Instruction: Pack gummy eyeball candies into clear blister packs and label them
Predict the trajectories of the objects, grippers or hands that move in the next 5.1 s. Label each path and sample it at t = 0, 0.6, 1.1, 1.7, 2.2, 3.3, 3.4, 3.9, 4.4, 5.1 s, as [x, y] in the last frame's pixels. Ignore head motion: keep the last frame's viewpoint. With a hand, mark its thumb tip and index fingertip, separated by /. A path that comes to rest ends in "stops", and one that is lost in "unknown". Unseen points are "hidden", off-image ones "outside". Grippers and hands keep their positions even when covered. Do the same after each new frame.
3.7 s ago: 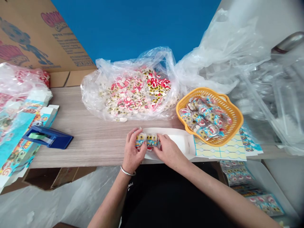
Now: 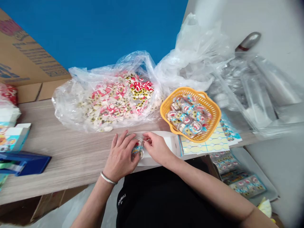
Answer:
clear gummy candy pack with blue label: hidden [183, 112] [137, 148] stops
clear gummy candy pack with blue label: hidden hidden hidden hidden hidden [186, 126] [186, 127] [185, 122] [148, 146] [149, 147]
left hand: [137, 152]/[140, 142] [136, 151]/[139, 142] [132, 157]/[139, 139] [138, 156]/[140, 141] stops
right hand: [146, 142]/[141, 139] [184, 114]/[182, 115] [144, 153]/[137, 155] [165, 124]/[161, 123] [179, 110]/[177, 106] [189, 127]/[182, 124] [196, 127]/[189, 124] [186, 122]/[189, 125] [151, 146]/[152, 141] [189, 127]/[183, 123]

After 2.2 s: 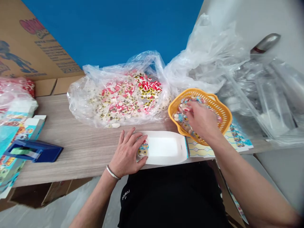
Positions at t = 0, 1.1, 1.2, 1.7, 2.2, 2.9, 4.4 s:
clear gummy candy pack with blue label: hidden [194, 128] [194, 129] [194, 123] [154, 145] [155, 146] hidden
clear gummy candy pack with blue label: hidden hidden hidden hidden hidden [190, 127] [155, 146]
right hand: [188, 110]/[186, 107] [198, 129]/[190, 125] [205, 129]/[197, 125] [196, 123]/[198, 126] [157, 145]/[158, 140] [197, 129]/[190, 124] [194, 128]/[191, 128]

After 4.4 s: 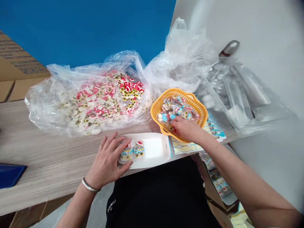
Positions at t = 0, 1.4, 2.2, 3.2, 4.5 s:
clear gummy candy pack with blue label: [173, 125] [139, 150] hidden hidden hidden
clear gummy candy pack with blue label: hidden [162, 116] [143, 150] [139, 152] hidden
clear gummy candy pack with blue label: hidden hidden hidden [171, 117] [139, 152]
right hand: [176, 127]/[174, 127] [164, 119]/[160, 116] [145, 147]/[141, 145] [171, 119]/[173, 116] [173, 126]/[170, 126]

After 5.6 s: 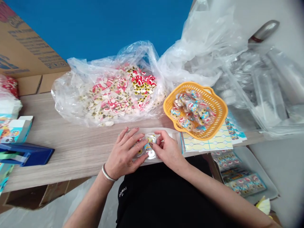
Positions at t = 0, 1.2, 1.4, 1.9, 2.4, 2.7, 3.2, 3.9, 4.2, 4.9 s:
clear gummy candy pack with blue label: hidden hidden [200, 94] [202, 99] [163, 139] [163, 141] [161, 140] stops
left hand: [145, 153]/[149, 142] [150, 152]/[156, 135] [150, 152]/[155, 135] [151, 153]/[155, 136] stops
right hand: [153, 143]/[153, 135] [185, 116]/[180, 113] [202, 95]/[199, 93] [203, 106]/[198, 108] [165, 144]/[163, 139] [166, 146]/[166, 141] [159, 142]/[164, 136] [162, 144]/[160, 137] [161, 144]/[157, 134] [161, 142]/[160, 137]

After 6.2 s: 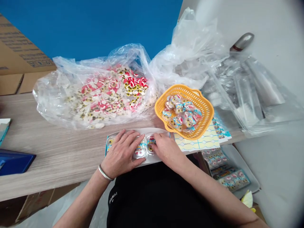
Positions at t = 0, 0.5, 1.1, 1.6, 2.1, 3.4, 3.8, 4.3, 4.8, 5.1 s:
clear gummy candy pack with blue label: hidden hidden [172, 121] [153, 145] [154, 145] hidden hidden hidden hidden hidden
clear gummy candy pack with blue label: hidden hidden hidden hidden hidden hidden [166, 114] [158, 144] [152, 145] [153, 146]
left hand: [143, 157]/[145, 137] [143, 157]/[145, 137] [143, 157]/[144, 137] [144, 158]/[144, 137] [143, 157]/[145, 136] [143, 158]/[145, 137] [143, 157]/[144, 137] [143, 158]/[144, 136] [149, 160]/[151, 138] [157, 156]/[158, 138]
right hand: [154, 142]/[155, 139] [159, 137]/[161, 135] [177, 129]/[175, 124] [151, 155]/[156, 151] [163, 137]/[164, 138] [156, 141]/[157, 138] [170, 116]/[168, 108] [162, 140]/[159, 131] [156, 142]/[155, 134] [157, 144]/[155, 137]

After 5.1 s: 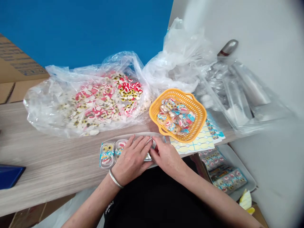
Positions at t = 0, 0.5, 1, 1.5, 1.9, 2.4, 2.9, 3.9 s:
clear gummy candy pack with blue label: hidden hidden [174, 103] [162, 143] [158, 145] stops
right hand: [153, 148]/[151, 141] [174, 104]/[166, 101] [177, 105]/[174, 103] [162, 147]/[161, 142] [158, 144]/[157, 138] [160, 143]/[159, 136] [158, 146]/[158, 142] [175, 112]/[171, 105]

